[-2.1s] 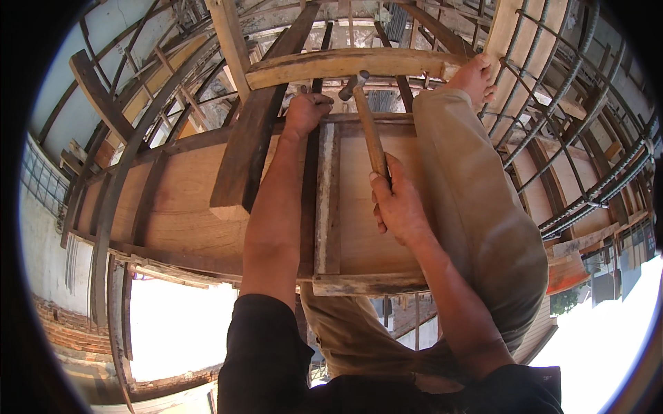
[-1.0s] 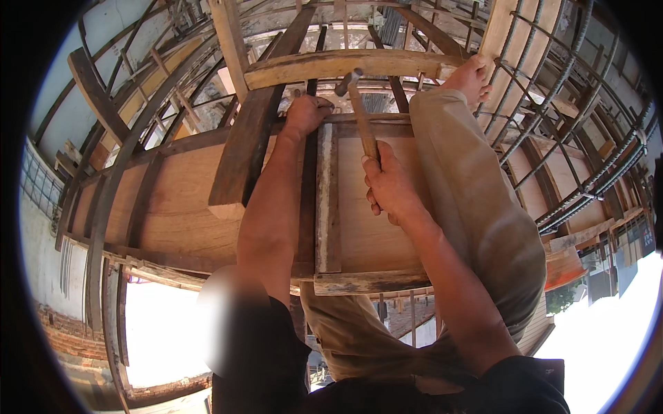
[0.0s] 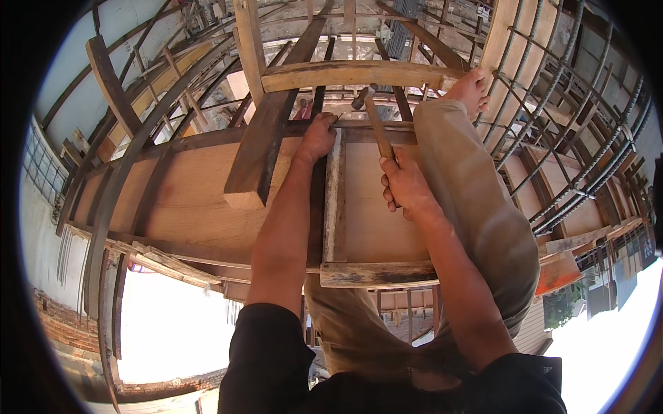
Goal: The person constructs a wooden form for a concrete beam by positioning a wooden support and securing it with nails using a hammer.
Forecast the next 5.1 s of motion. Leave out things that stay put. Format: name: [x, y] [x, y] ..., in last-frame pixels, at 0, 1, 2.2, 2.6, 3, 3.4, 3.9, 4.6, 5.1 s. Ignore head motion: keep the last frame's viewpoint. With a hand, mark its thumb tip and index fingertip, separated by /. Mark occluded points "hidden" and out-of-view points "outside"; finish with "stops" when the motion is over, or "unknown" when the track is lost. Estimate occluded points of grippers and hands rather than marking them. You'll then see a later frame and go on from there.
wooden-handled hammer: [376, 122] [399, 106] [379, 121] [374, 112] [361, 129] [364, 132] [398, 83] [575, 242] [568, 258]
left hand: [334, 128]/[334, 115] [356, 250]/[341, 221] [356, 248]/[343, 222] [355, 248]/[341, 222] [355, 246]/[342, 221] [356, 244]/[343, 220] [354, 247]/[343, 222] [353, 226]/[341, 202] unknown
right hand: [379, 162]/[380, 163] [393, 155]/[395, 156] [382, 152]/[385, 160] [381, 151]/[388, 158] [371, 158]/[380, 166] [376, 154]/[381, 162] [381, 139]/[383, 148] [522, 292]/[540, 276] [543, 272]/[547, 264]

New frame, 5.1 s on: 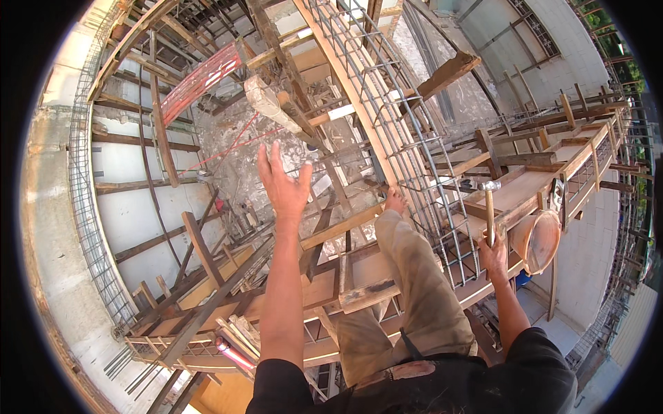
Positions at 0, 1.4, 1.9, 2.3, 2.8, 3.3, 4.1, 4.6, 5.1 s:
wooden-handled hammer: [490, 214] [461, 182] [453, 189] [449, 190] [445, 186] [437, 179] [439, 166] [444, 159] [478, 155]
left hand: [309, 167]/[280, 148] [277, 86]/[252, 99] [270, 91]/[249, 101] [264, 95]/[247, 104] [259, 92]/[241, 104] [250, 89]/[237, 100] [268, 82]/[257, 82] [407, 164]/[430, 156] [406, 149]/[428, 145]
right hand: [480, 238]/[486, 233] [445, 194]/[450, 195] [440, 200]/[449, 199] [437, 201]/[443, 205] [434, 197]/[442, 197] [429, 193]/[436, 191] [433, 184]/[441, 180] [430, 177]/[439, 174] [450, 171]/[466, 176]

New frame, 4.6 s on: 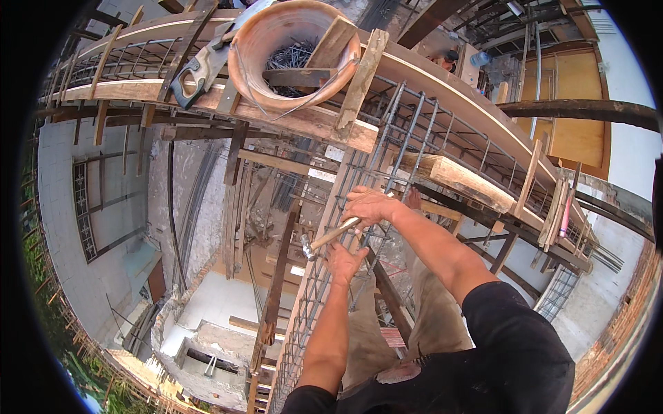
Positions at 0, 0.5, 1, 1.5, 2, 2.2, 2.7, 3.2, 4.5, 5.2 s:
wooden-handled hammer: [331, 235] [311, 243] [403, 234] [380, 225] [373, 223] [376, 210] [386, 217] [394, 225] [383, 205] [400, 246]
left hand: [367, 253]/[334, 234] [351, 257]/[323, 238] [348, 207]/[328, 209] [356, 185]/[346, 185] [356, 185]/[343, 189] [362, 184]/[348, 187] [361, 185]/[349, 187] [361, 185]/[347, 189] stops
right hand: [362, 234]/[346, 222] [353, 246]/[340, 229] [391, 250]/[394, 246] [376, 241]/[380, 238] [374, 233]/[378, 229] [378, 227]/[382, 224] [384, 223]/[386, 223] [384, 227]/[385, 229] [380, 219]/[383, 222] [393, 252]/[393, 254]

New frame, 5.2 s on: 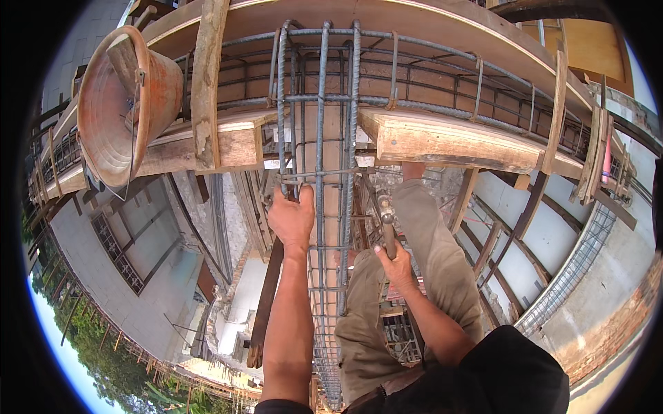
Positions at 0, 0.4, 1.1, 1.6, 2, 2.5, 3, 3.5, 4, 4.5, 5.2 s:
wooden-handled hammer: [388, 230] outside outside outside outside outside outside outside hidden hidden hidden
steel nail: hidden hidden hidden hidden hidden [122, 110] [204, 197] [265, 231] [275, 185] [264, 197] [253, 178]
left hand: [304, 186]/[287, 190] [306, 183]/[296, 186] [308, 187]/[295, 189] [120, 113]/[121, 110] [138, 100]/[142, 101] [116, 119]/[114, 121] [197, 213]/[192, 208] [270, 228]/[270, 226] [274, 199]/[279, 198] [270, 204]/[276, 202] [257, 187]/[258, 185]
right hand: [378, 243]/[382, 240] [412, 26]/[425, 4] outside outside outside outside outside outside outside outside outside

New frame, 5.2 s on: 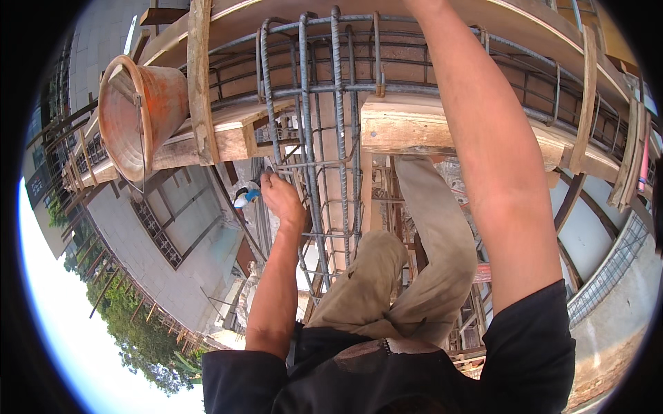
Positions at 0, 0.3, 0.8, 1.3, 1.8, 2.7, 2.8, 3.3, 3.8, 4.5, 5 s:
wooden-handled hammer: hidden hidden [432, 27] [451, 288] [422, 285] [464, 230] [453, 217] [463, 197] [438, 175] [433, 151] [432, 145]
steel nail: [268, 166] [268, 156] [269, 150] [268, 128] [264, 126] [415, 168] [413, 152] [416, 116] [403, 108] stops
left hand: [271, 174]/[274, 172] [270, 168]/[272, 163] [275, 159]/[280, 157] [277, 137]/[282, 131] [274, 134]/[282, 128] [407, 169]/[413, 160] [410, 154]/[414, 144] [403, 111]/[405, 110] [393, 103]/[397, 103] [392, 100]/[396, 94] [387, 98]/[392, 92]
right hand: outside outside [387, 58]/[418, 11] [424, 294]/[431, 284] [398, 300]/[404, 294] [432, 252]/[434, 246] [428, 243]/[428, 241] [431, 211]/[430, 215] [415, 193]/[418, 194] [415, 176]/[418, 179] [412, 166]/[415, 167]

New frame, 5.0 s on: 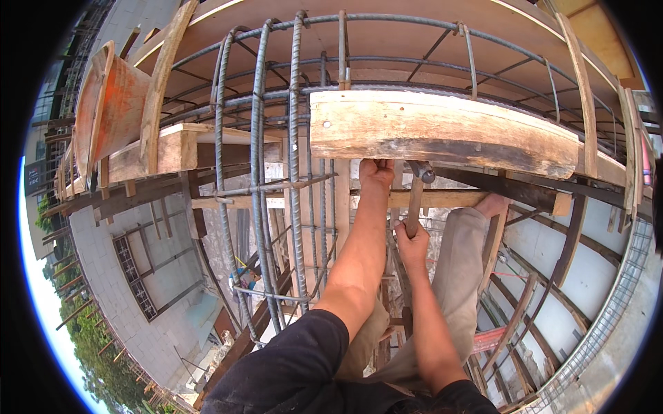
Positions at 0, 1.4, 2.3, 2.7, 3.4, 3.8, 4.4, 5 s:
wooden-handled hammer: [416, 197] [404, 203] [390, 190] [417, 210] [435, 233] [408, 248] [397, 229] [384, 209]
left hand: [365, 150]/[370, 143] [380, 151]/[383, 76] [380, 155]/[373, 98] [377, 157]/[365, 102] [301, 182]/[264, 135] [309, 207]/[273, 197] [304, 221]/[262, 213] [296, 192]/[272, 138]
right hand: [394, 223]/[398, 225] [386, 236]/[389, 243] [374, 219]/[375, 226] [380, 220]/[378, 224] [412, 259]/[414, 266] [396, 259]/[401, 264] [388, 260]/[399, 251] [401, 239]/[409, 227]

